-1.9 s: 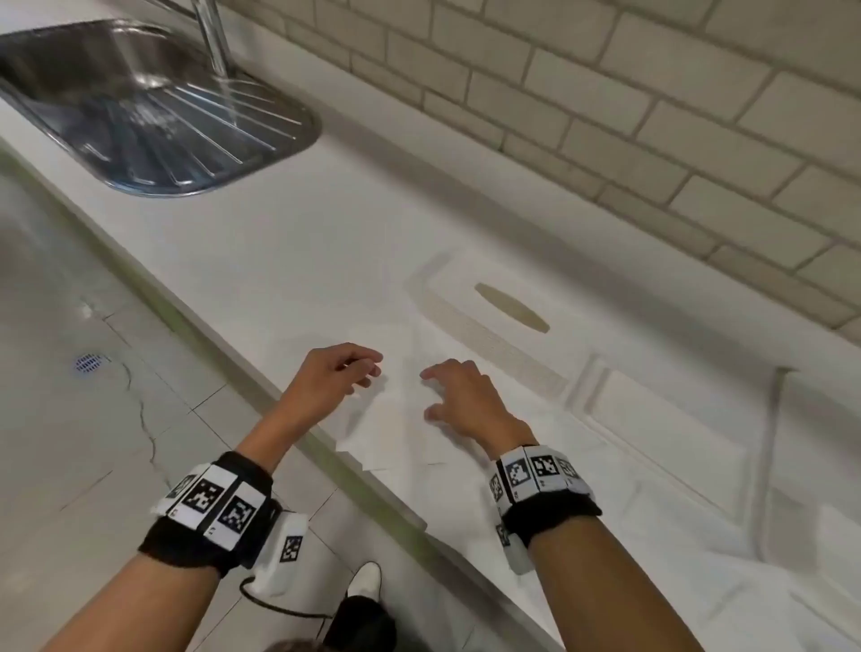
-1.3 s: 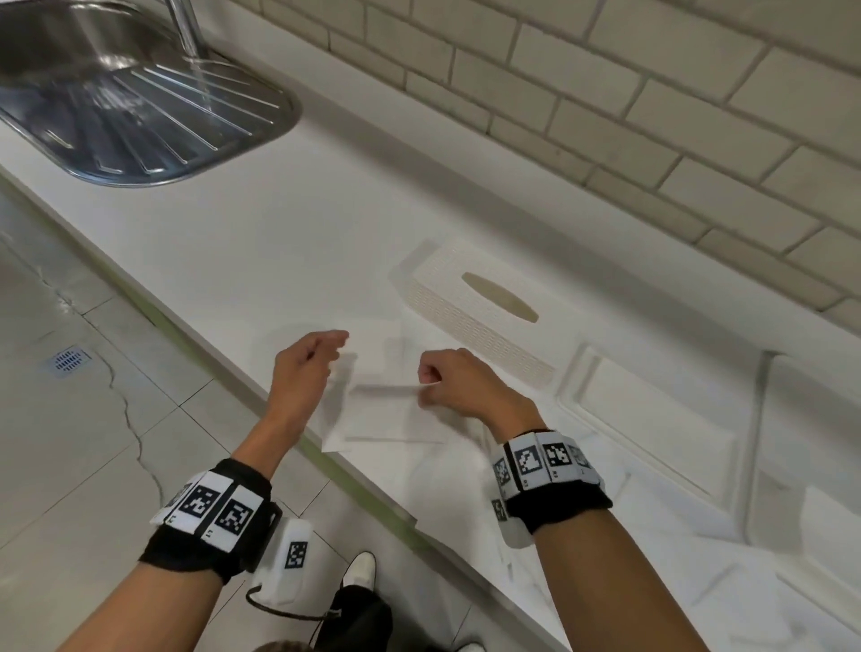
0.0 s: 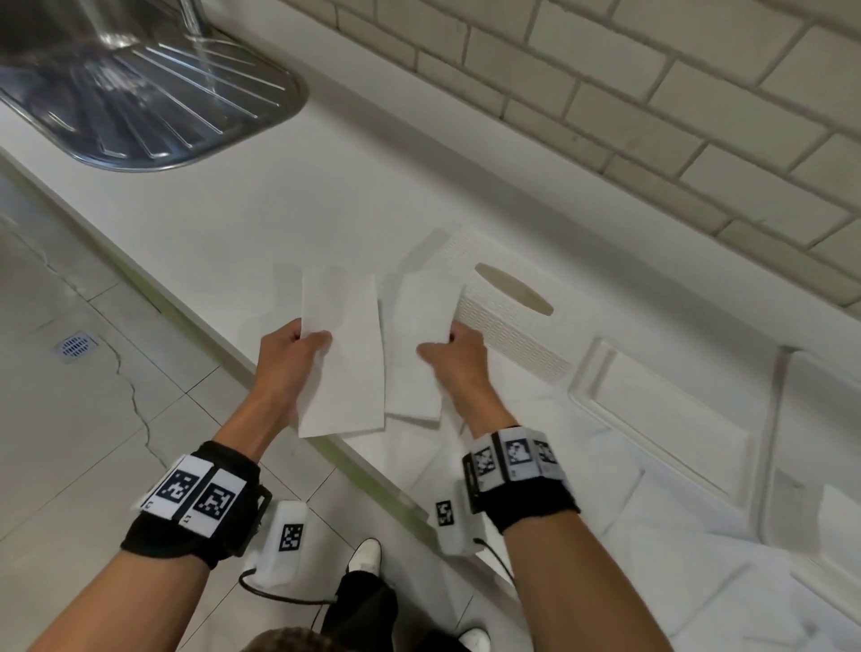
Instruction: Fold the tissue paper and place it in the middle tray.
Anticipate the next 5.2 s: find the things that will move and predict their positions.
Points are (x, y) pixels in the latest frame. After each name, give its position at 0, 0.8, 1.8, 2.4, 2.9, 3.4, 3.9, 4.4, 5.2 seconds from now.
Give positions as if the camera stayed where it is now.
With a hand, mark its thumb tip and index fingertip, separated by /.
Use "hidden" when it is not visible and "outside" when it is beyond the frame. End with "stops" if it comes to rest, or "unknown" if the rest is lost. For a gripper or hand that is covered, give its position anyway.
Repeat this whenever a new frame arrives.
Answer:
stack of white tissues: (342, 352) (372, 348) (451, 366) (403, 371) (443, 349) (493, 370) (509, 353) (497, 375) (491, 378)
left hand: (327, 339)/(334, 333) (359, 321)/(368, 317) (432, 308)/(457, 310) (397, 347)/(403, 342) (427, 327)/(441, 325) (490, 349)/(492, 338) (498, 348)/(499, 328) (491, 376)/(496, 346) (447, 357)/(453, 345)
right hand: (421, 351)/(427, 330) (459, 368)/(474, 355) (477, 335)/(480, 320) (488, 411)/(498, 381) (500, 376)/(496, 371) (501, 312)/(518, 262) (510, 362)/(515, 338) (499, 381)/(506, 355) (534, 392)/(536, 374)

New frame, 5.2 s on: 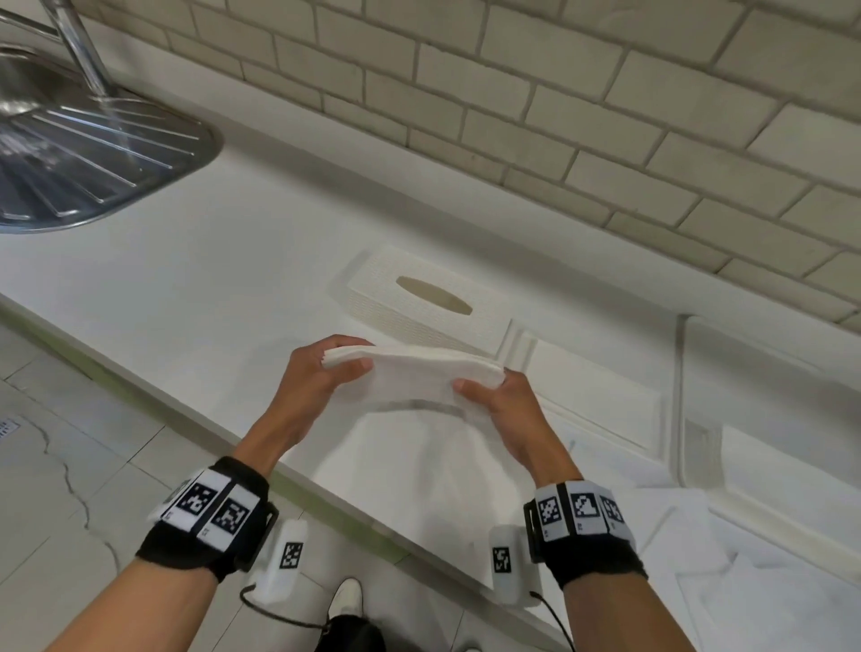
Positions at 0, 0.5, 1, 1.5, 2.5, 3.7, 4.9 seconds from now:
stack of white tissues: (413, 375) (407, 393) (407, 394) (476, 371) (652, 378) (643, 393) (643, 393)
stack of white tissues: hidden hidden hidden hidden hidden (460, 452) (418, 369)
left hand: (370, 363)/(373, 350) (352, 394)/(356, 371) (345, 400)/(352, 369) (382, 356)/(388, 342) (545, 361)/(544, 345) (452, 363)/(459, 355) (415, 344)/(421, 334)
right hand: (455, 382)/(456, 366) (448, 408)/(446, 387) (455, 410)/(451, 392) (510, 381)/(506, 374) (650, 405)/(658, 401) (483, 426)/(485, 413) (504, 461)/(492, 435)

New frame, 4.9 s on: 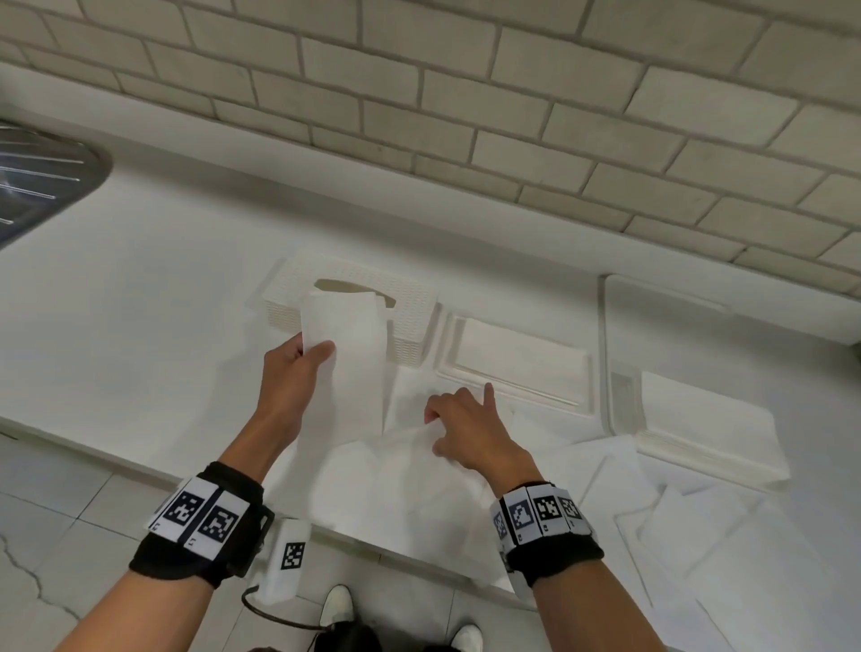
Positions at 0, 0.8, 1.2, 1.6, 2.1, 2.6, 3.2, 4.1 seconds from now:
stack of white tissues: (344, 370) (405, 376) (391, 370) (370, 359) (440, 369) (464, 371) (443, 411) (430, 402)
left hand: (331, 346)/(337, 335) (375, 337)/(389, 328) (386, 342)/(388, 330) (362, 337)/(363, 320) (410, 322)/(429, 325) (446, 362)/(449, 338) (448, 377)/(436, 378) (373, 390)/(381, 374)
right hand: (444, 445)/(430, 421) (441, 348)/(439, 341) (418, 401)/(431, 386) (430, 443)/(436, 417) (457, 336)/(461, 318) (465, 368)/(468, 347) (461, 373)/(456, 361) (465, 414)/(466, 397)

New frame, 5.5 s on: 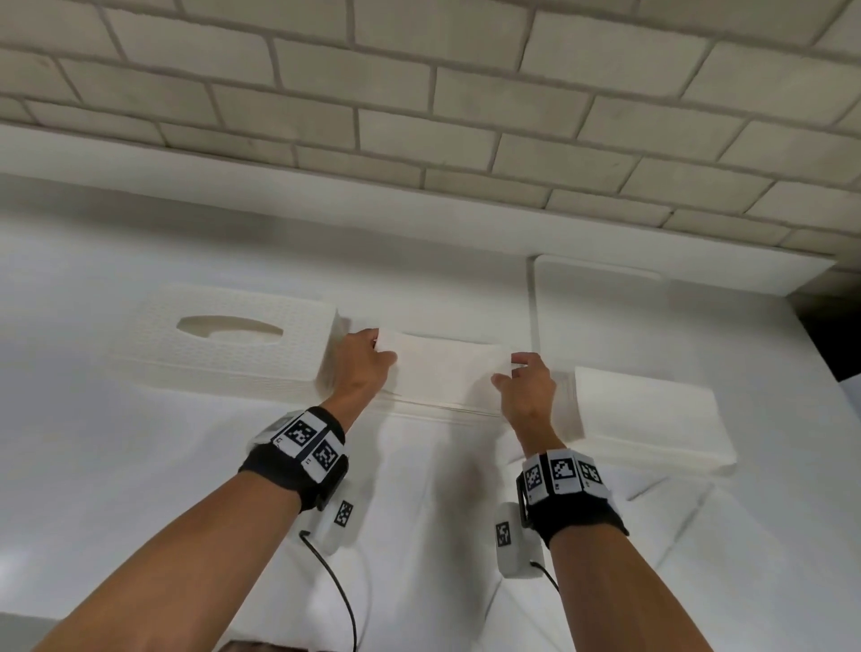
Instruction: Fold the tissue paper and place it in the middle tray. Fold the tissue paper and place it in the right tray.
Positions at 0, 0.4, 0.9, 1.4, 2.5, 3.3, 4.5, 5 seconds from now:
stack of white tissues: (444, 370) (455, 388) (413, 616) stops
stack of white tissues: hidden hidden (523, 507) (361, 437) (458, 440) (445, 459) (447, 455) (440, 460)
left hand: (390, 352)/(388, 355) (395, 344)/(372, 304) (383, 413)/(381, 383) (370, 410)/(378, 394) (437, 386)/(467, 388) (447, 432)/(456, 424) (444, 437)/(442, 404) (433, 447)/(426, 406)
right hand: (500, 376)/(512, 359) (505, 377)/(518, 360) (451, 476)/(458, 444) (457, 475)/(453, 427) (499, 402)/(521, 398) (557, 503)/(556, 478) (454, 444)/(460, 411) (439, 452)/(444, 418)

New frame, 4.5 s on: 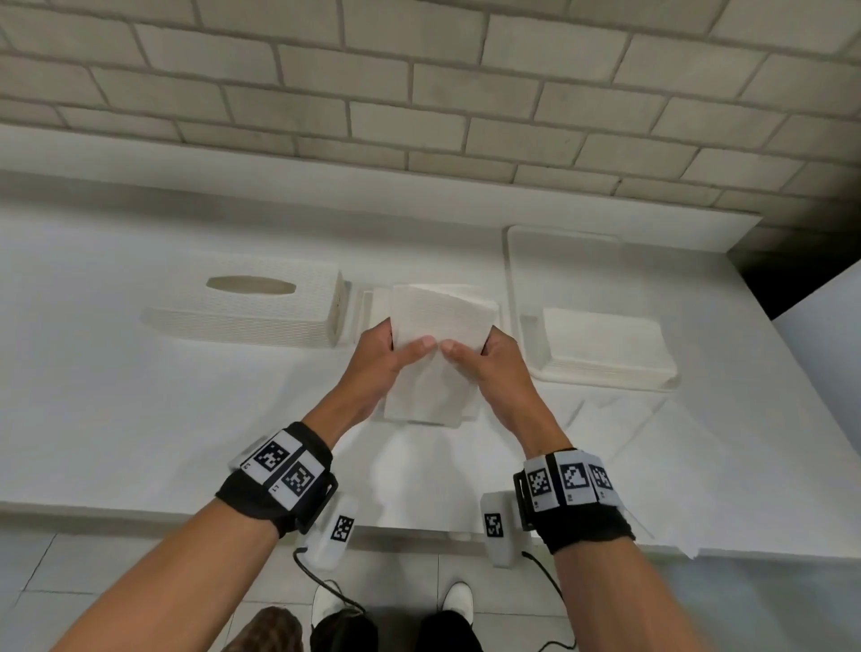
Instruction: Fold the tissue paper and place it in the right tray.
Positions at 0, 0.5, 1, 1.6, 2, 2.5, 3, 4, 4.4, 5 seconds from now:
stack of white tissues: (437, 355) (432, 359) (417, 369) (420, 369) (411, 386) (416, 384) (436, 299) (454, 316) stops
stack of white tissues: (666, 470) (666, 470) (666, 470) (666, 470) (666, 470) (666, 470) (666, 470) (666, 470) (666, 470) (684, 472)
left hand: (434, 337)/(432, 318) (426, 349)/(419, 325) (412, 356)/(407, 349) (370, 366)/(376, 351) (361, 389)/(365, 367) (359, 372)/(351, 376) (384, 293)/(379, 282) (413, 289)/(407, 265) (554, 345)/(564, 337) (574, 388)/(585, 382)
right hand: (442, 342)/(446, 323) (431, 351)/(434, 330) (453, 339)/(445, 332) (460, 383)/(458, 369) (458, 399)/(455, 384) (473, 391)/(468, 387) (493, 299)/(504, 288) (535, 307)/(540, 299) (700, 418)/(707, 412) (701, 430)/(709, 424)

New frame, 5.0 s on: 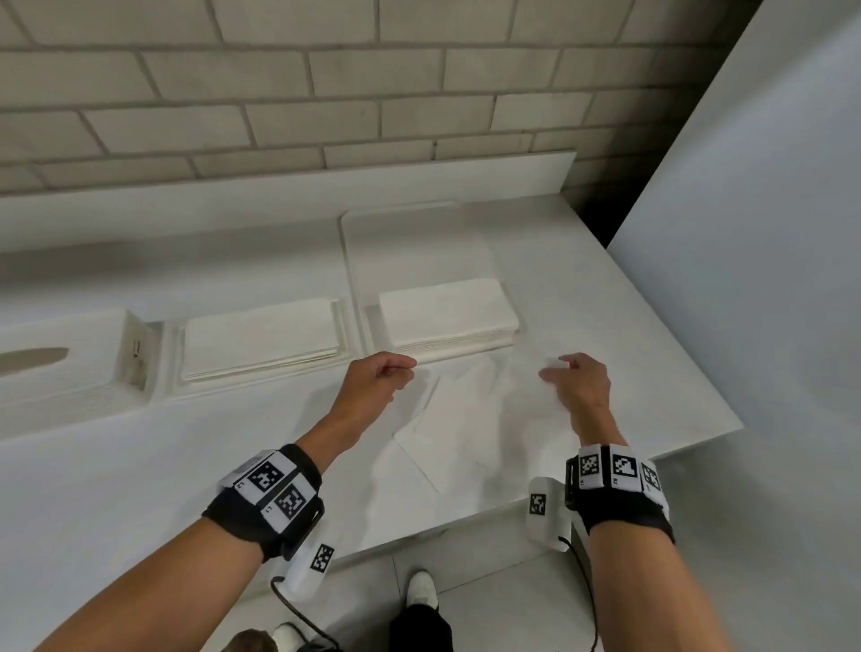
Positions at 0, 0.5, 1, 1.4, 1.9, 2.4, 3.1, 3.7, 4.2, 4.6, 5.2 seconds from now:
stack of white tissues: (535, 419) (399, 391) (380, 389) (366, 366) (390, 386) (339, 374) (274, 364) (250, 372) (249, 372) (230, 402) (256, 390)
left hand: (408, 374)/(417, 364) (399, 361)/(398, 365) (372, 365)/(378, 354) (355, 349)/(364, 333) (378, 359)/(385, 348) (322, 350)/(334, 331) (246, 338)/(261, 322) (238, 376)/(234, 350) (232, 375)/(224, 344) (234, 376)/(233, 364) (201, 398)/(204, 381)
right hand: (544, 375)/(552, 365) (458, 367)/(472, 361) (462, 410)/(464, 395) (451, 328)/(454, 315) (459, 344)/(462, 350) (484, 389)/(483, 375) (267, 316)/(294, 268) (251, 382)/(252, 353) (245, 379)/(247, 353) (248, 355)/(247, 341) (295, 394)/(299, 373)

